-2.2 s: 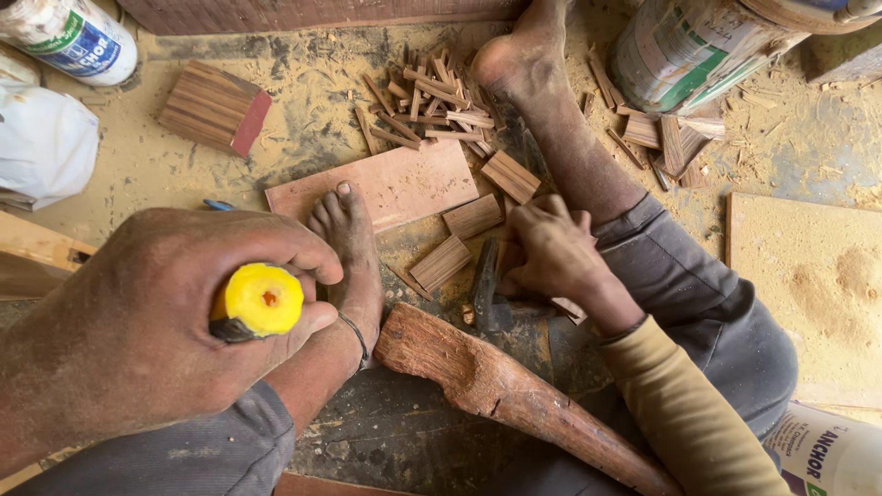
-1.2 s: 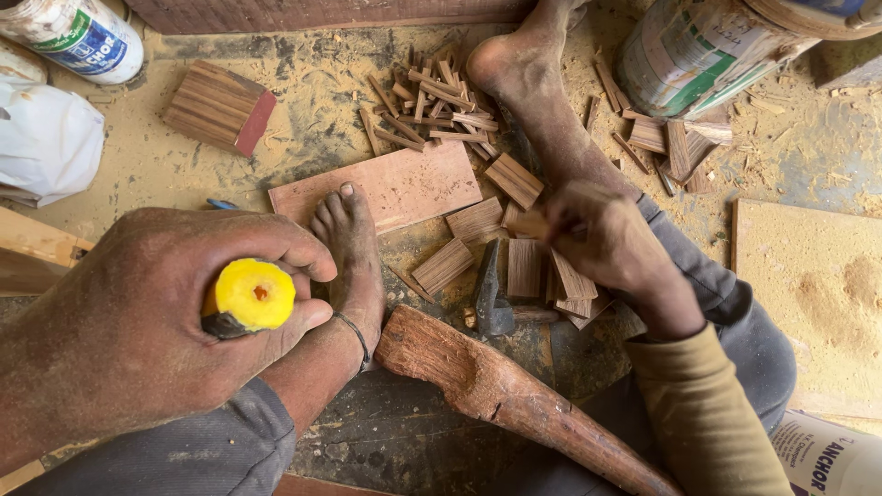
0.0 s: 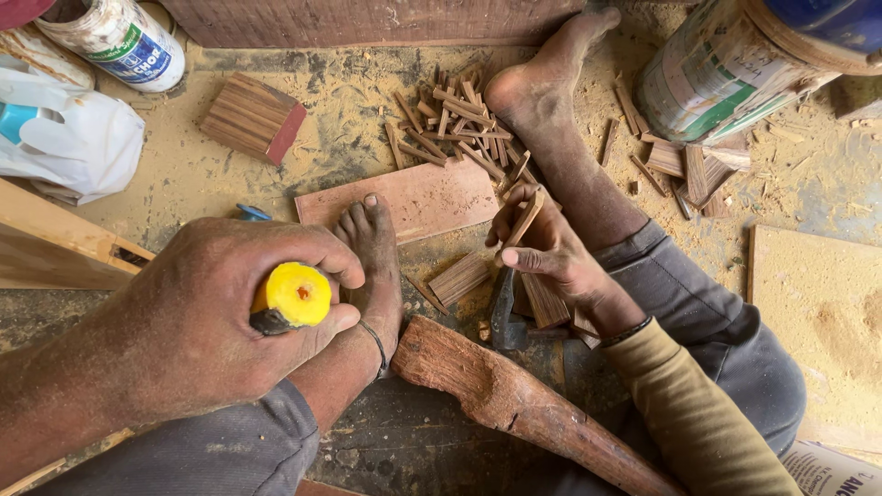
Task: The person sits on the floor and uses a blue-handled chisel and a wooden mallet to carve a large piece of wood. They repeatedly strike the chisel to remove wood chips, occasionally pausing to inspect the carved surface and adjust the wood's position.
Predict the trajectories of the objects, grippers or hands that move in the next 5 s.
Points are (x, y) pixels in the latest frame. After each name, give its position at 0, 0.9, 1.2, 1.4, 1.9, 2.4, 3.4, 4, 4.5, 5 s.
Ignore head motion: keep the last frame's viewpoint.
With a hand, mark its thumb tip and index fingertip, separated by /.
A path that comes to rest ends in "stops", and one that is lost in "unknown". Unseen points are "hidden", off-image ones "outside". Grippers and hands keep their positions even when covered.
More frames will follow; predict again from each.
yellow-handled chisel: (294, 298) (352, 307) (340, 298) (352, 278) (304, 49) (350, 65) (382, 74) (410, 144) (412, 81) (408, 101)
wooden mallet: (526, 405) (526, 405) (526, 405) (526, 405) (516, 381) (617, 256) (639, 264) (637, 264) (750, 262) (591, 196)
small thin wood piece: (521, 225) (399, 211) (396, 205) hidden hidden hidden hidden hidden hidden hidden
left hand: (353, 336)/(351, 290) (366, 345)/(371, 307) (362, 327)/(370, 288) (382, 315)/(374, 282) (406, 83)/(333, 98) (416, 60)/(391, 78) (430, 64)/(411, 83) (449, 125)/(427, 158) (455, 84)/(434, 107) (445, 103)/(431, 88)
right hand: (505, 256)/(505, 202) (404, 221)/(392, 207) (395, 224)/(387, 204) (398, 228)/(383, 199) (511, 55)/(567, 10) (606, 337)/(599, 282) (610, 336)/(606, 289) (607, 341)/(607, 296) (655, 306)/(663, 248) (571, 295)/(599, 160)

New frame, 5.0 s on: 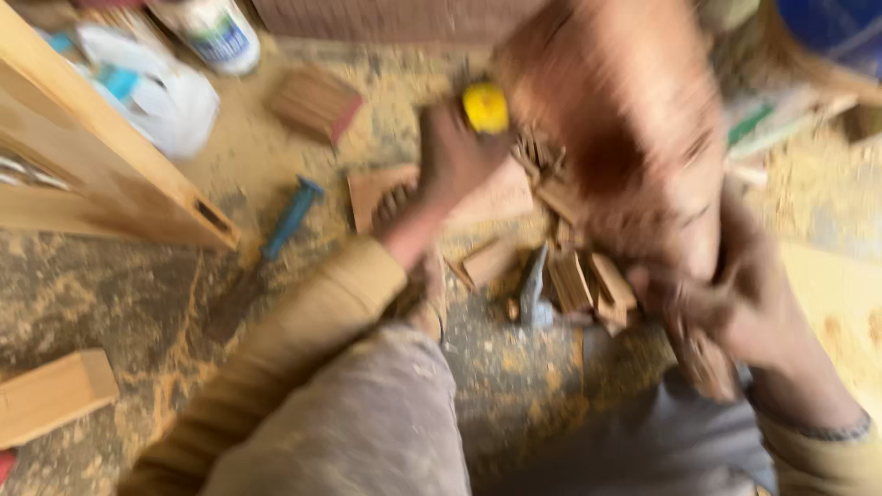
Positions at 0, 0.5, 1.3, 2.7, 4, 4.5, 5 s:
yellow-handled chisel: (484, 109) (443, 75) (452, 82) (443, 104) (431, 156) (434, 177) (422, 194)
wooden mallet: (645, 200) (714, 198) (792, 207) (693, 190) (546, 366) stops
left hand: (516, 113)/(506, 98) (484, 67)/(468, 91) (487, 76)/(472, 93) (479, 89)/(462, 115) (476, 128)/(452, 162) (493, 147)/(459, 177) (479, 151)/(448, 179)
right hand: (637, 274)/(665, 163) (681, 281)/(723, 205) (798, 267)/(751, 228) (668, 288)/(716, 189) (554, 413)/(570, 353) (490, 245)/(489, 217) (437, 200)/(446, 161)

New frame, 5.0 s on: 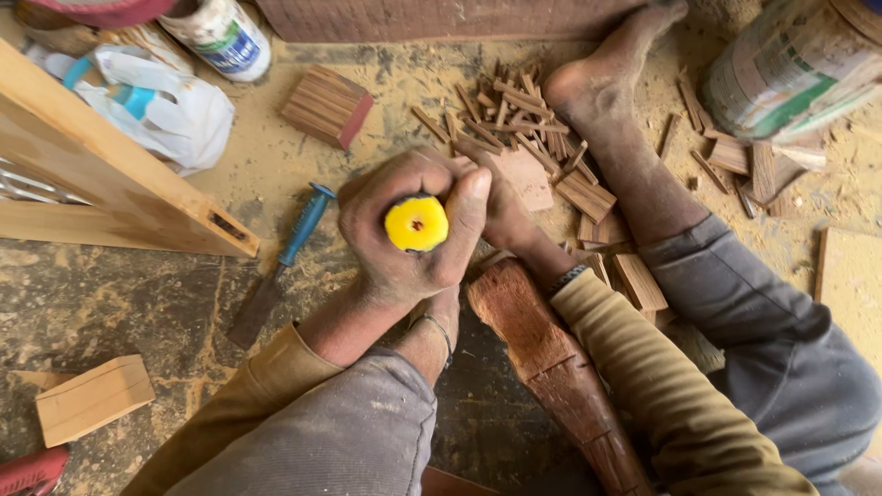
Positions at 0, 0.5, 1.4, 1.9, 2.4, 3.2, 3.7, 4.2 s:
yellow-handled chisel: (416, 225) (419, 209) (466, 132) (483, 118) (490, 110) (451, 119) (462, 124) (445, 136)
wooden mallet: (553, 372) (553, 372) (553, 372) (553, 372) (826, 312) (825, 422) (841, 364) (670, 255)
left hand: (476, 175)/(444, 207) (482, 163)/(453, 197) (516, 119)/(490, 142) (532, 117)/(499, 118) (532, 107)/(505, 128) (496, 106)/(474, 136) (500, 113)/(477, 139) (490, 115)/(474, 143)
right hand: (450, 206)/(459, 164) (449, 209)/(446, 187) (598, 329)/(587, 303) (564, 417)/(596, 330) (610, 328)/(658, 239) (570, 101)/(604, 22) (574, 117)/(607, 46) (671, 315)/(764, 178)

